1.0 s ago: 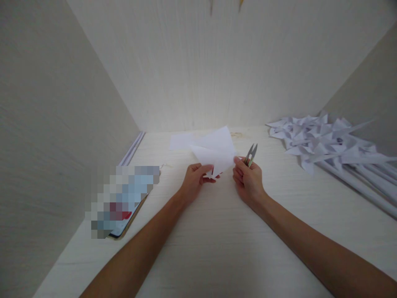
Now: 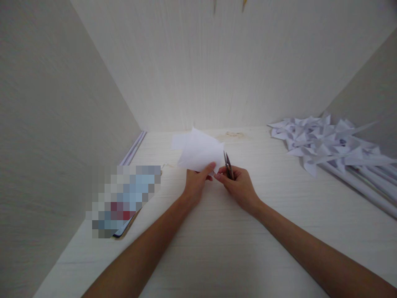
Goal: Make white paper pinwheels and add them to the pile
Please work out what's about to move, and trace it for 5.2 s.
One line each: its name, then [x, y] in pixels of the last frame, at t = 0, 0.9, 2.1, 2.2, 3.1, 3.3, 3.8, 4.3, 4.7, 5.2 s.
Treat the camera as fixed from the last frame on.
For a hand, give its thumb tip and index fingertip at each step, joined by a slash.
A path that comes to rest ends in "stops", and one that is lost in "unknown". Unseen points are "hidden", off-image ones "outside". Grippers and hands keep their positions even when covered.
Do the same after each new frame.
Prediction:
white paper square with diagonal cuts: [202, 151] [204, 155] [203, 163] [201, 161] [191, 161] [191, 161] [190, 161] [190, 160] [201, 160] [207, 165]
metal thread snips: [229, 168] [230, 167] [231, 165] [228, 166] [218, 178] [218, 178] [218, 179] [217, 177] [230, 169] [236, 165]
left hand: [216, 164]/[211, 160] [217, 165]/[214, 162] [216, 166]/[214, 169] [212, 163]/[210, 165] [202, 157]/[204, 162] [202, 157]/[204, 162] [202, 157]/[204, 162] [201, 156]/[203, 160] [215, 163]/[213, 164] [195, 150]/[209, 157]
right hand: [213, 175]/[218, 177] [216, 170]/[220, 177] [219, 167]/[222, 175] [222, 163]/[220, 173] [213, 171]/[213, 182] [213, 172]/[213, 183] [212, 172]/[213, 183] [212, 173]/[215, 183] [212, 173]/[217, 176] [222, 173]/[229, 174]

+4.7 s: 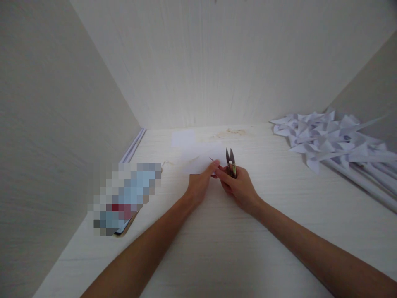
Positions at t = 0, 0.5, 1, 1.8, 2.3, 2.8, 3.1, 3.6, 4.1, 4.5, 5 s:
white paper square with diagonal cuts: [202, 157] [209, 162] [205, 154] [202, 151] [206, 151] [206, 152] [189, 150] stops
metal thread snips: [232, 166] [238, 162] [243, 159] [231, 167] [233, 165] [235, 162] [222, 171] [221, 172] stops
left hand: [216, 160]/[215, 161] [196, 147]/[211, 154] [211, 156]/[203, 146] [210, 156]/[201, 149] [213, 157]/[205, 150] [217, 161]/[215, 159] [203, 153]/[201, 153] [205, 154]/[206, 155] stops
right hand: [214, 170]/[218, 173] [224, 170]/[231, 172] [227, 161]/[226, 164] [211, 177]/[217, 176] [214, 171]/[225, 177] [221, 163]/[226, 173] [219, 164]/[214, 175] [215, 169]/[217, 179] stops

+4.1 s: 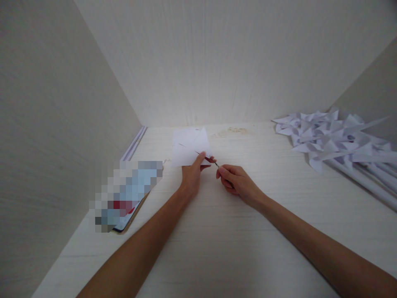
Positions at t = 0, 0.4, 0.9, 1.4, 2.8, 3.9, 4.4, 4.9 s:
white paper square with diagonal cuts: [190, 147] [191, 146] [191, 146] [193, 147] [208, 149] [202, 147] [207, 146] [208, 146]
metal thread snips: [222, 171] [221, 171] [221, 171] [232, 162] [239, 161] [237, 161] stops
left hand: [206, 152]/[207, 154] [205, 152]/[206, 154] [206, 153]/[206, 155] [209, 153]/[204, 151] [218, 158]/[213, 154] [215, 156]/[210, 155] [218, 158]/[213, 160] [219, 159]/[214, 161]
right hand: [216, 168]/[219, 178] [216, 169]/[218, 179] [217, 170]/[219, 180] [216, 169]/[220, 170] [222, 164]/[228, 167] [220, 168]/[222, 170] [216, 170]/[222, 173] [221, 167]/[227, 172]

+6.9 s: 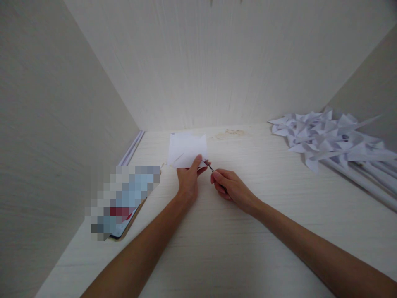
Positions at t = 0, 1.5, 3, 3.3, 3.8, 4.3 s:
white paper square with diagonal cuts: [188, 151] [184, 150] [209, 151] [211, 153] [208, 154] [204, 154]
metal thread snips: [216, 175] [228, 149] [236, 150] stops
left hand: [202, 155]/[200, 155] [197, 154]/[198, 158] [196, 153]/[191, 153] [213, 164]/[210, 159] [213, 163]/[211, 161] [211, 160]/[208, 155]
right hand: [211, 173]/[213, 183] [230, 149]/[226, 151] [217, 167]/[219, 170] [227, 157]/[231, 161] [210, 172]/[216, 180] [206, 178]/[208, 179]

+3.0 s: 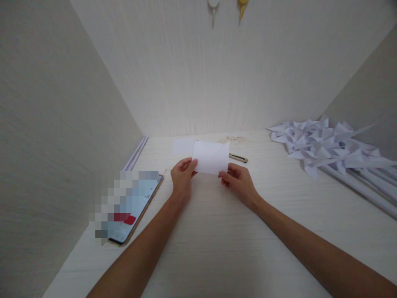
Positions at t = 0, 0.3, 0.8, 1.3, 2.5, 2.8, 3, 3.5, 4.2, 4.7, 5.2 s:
left hand: [198, 159]/[194, 160] [215, 170]/[212, 165] [216, 170]/[213, 167] [213, 167]/[210, 162] [203, 161]/[201, 163] [217, 170]/[215, 167] [217, 168]/[214, 167] [215, 167]/[213, 163] [198, 159]/[195, 159] [215, 168]/[212, 167] [216, 167]/[214, 165]
right hand: [219, 173]/[221, 176] [228, 163]/[233, 167] [212, 178]/[218, 185] [209, 184]/[211, 185] [221, 168]/[223, 170] [224, 163]/[229, 170] [212, 174]/[217, 181] [213, 178]/[217, 183] [217, 171]/[221, 174] [221, 165]/[224, 173] [212, 179]/[214, 182]

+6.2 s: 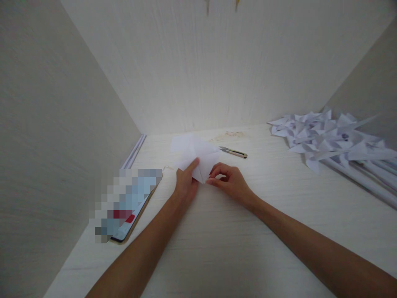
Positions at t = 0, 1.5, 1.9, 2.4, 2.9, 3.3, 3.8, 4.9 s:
white paper square with diagonal cuts: [200, 157] [215, 169] [214, 170] [213, 170] [202, 160] [206, 159] [208, 159] [215, 176]
left hand: [199, 158]/[195, 153] [213, 171]/[211, 164] [214, 171]/[211, 167] [213, 171]/[209, 166] [203, 160]/[198, 156] [210, 162]/[206, 158] [212, 164]/[208, 160] [214, 177]/[211, 166]
right hand: [207, 180]/[213, 181] [219, 166]/[222, 168] [220, 169]/[222, 172] [219, 168]/[220, 168] [208, 180]/[206, 174] [212, 167]/[210, 169] [213, 165]/[213, 172] [218, 176]/[221, 180]

